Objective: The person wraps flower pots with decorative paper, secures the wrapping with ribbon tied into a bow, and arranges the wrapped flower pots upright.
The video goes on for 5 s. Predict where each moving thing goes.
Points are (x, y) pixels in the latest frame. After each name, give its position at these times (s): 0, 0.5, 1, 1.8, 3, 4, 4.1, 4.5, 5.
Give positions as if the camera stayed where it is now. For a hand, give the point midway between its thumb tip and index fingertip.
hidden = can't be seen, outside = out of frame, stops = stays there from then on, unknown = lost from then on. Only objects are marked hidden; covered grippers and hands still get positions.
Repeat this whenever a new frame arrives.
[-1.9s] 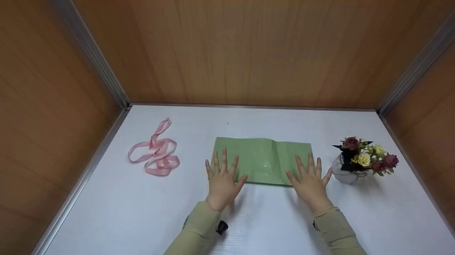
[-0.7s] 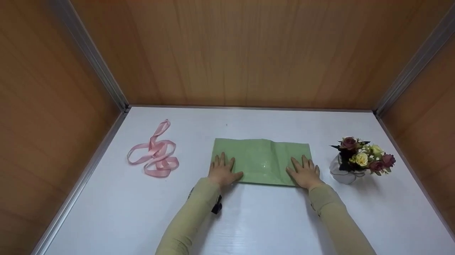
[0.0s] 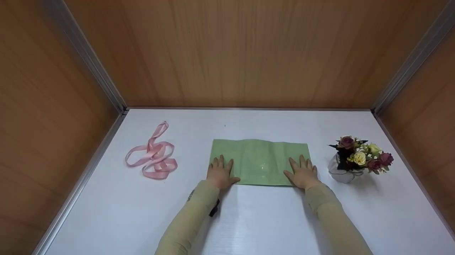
green and tan wrapping paper: (260, 163) (261, 163) (262, 163) (260, 162) (264, 166) (269, 171) (271, 172) (273, 172) (283, 172)
right hand: (285, 164) (285, 166) (288, 170) (286, 175) (273, 195) (276, 183) (276, 183) (278, 185) (284, 187)

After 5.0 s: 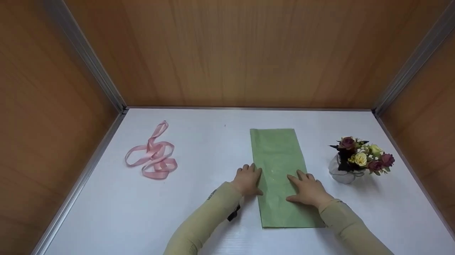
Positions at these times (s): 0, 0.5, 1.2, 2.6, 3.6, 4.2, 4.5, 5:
green and tan wrapping paper: (283, 173) (292, 177) (295, 179) stops
left hand: (259, 181) (269, 190) (272, 195) (273, 197) (273, 196) (273, 196) (273, 196) (274, 191)
right hand: (285, 187) (294, 193) (296, 192) (307, 176) (316, 172) (314, 170) (314, 170) (307, 165)

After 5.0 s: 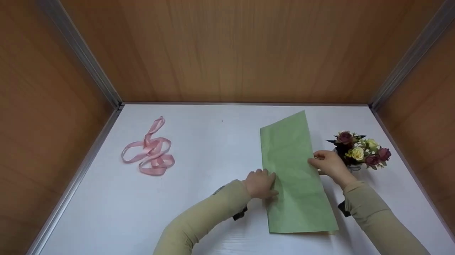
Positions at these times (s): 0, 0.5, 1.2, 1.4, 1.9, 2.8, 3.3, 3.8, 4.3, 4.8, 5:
green and tan wrapping paper: (293, 173) (289, 174) (282, 176) (278, 177) (272, 176) (264, 178) stops
left hand: (272, 186) (283, 155) (269, 152) (260, 153) (240, 153) (206, 168) (204, 174) (206, 177) (215, 172) (232, 187) (230, 187)
right hand: (305, 160) (296, 146) (279, 151) (285, 168) (293, 185) stops

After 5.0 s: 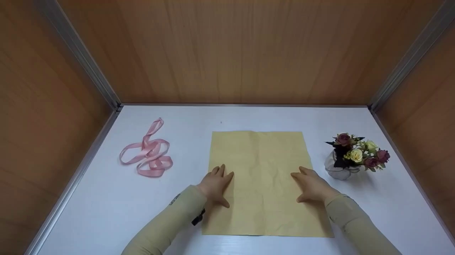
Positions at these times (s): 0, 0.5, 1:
right hand: (291, 187) (291, 186) (300, 161)

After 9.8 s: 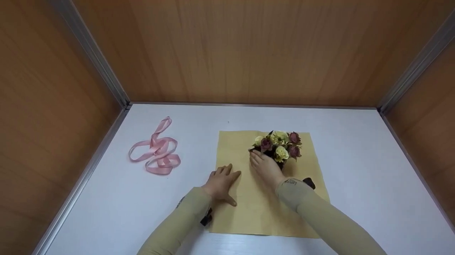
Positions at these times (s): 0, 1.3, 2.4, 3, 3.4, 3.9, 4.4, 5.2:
white pot of roses: (274, 154) (275, 153) (275, 152) (292, 149) (297, 150) (306, 159) stops
left hand: (235, 188) (257, 167) (260, 165) (264, 155) (272, 154) (280, 160) (286, 160) (278, 161)
right hand: (253, 164) (257, 158) (258, 161) (277, 147) (286, 150) (294, 161) (299, 163) (291, 154)

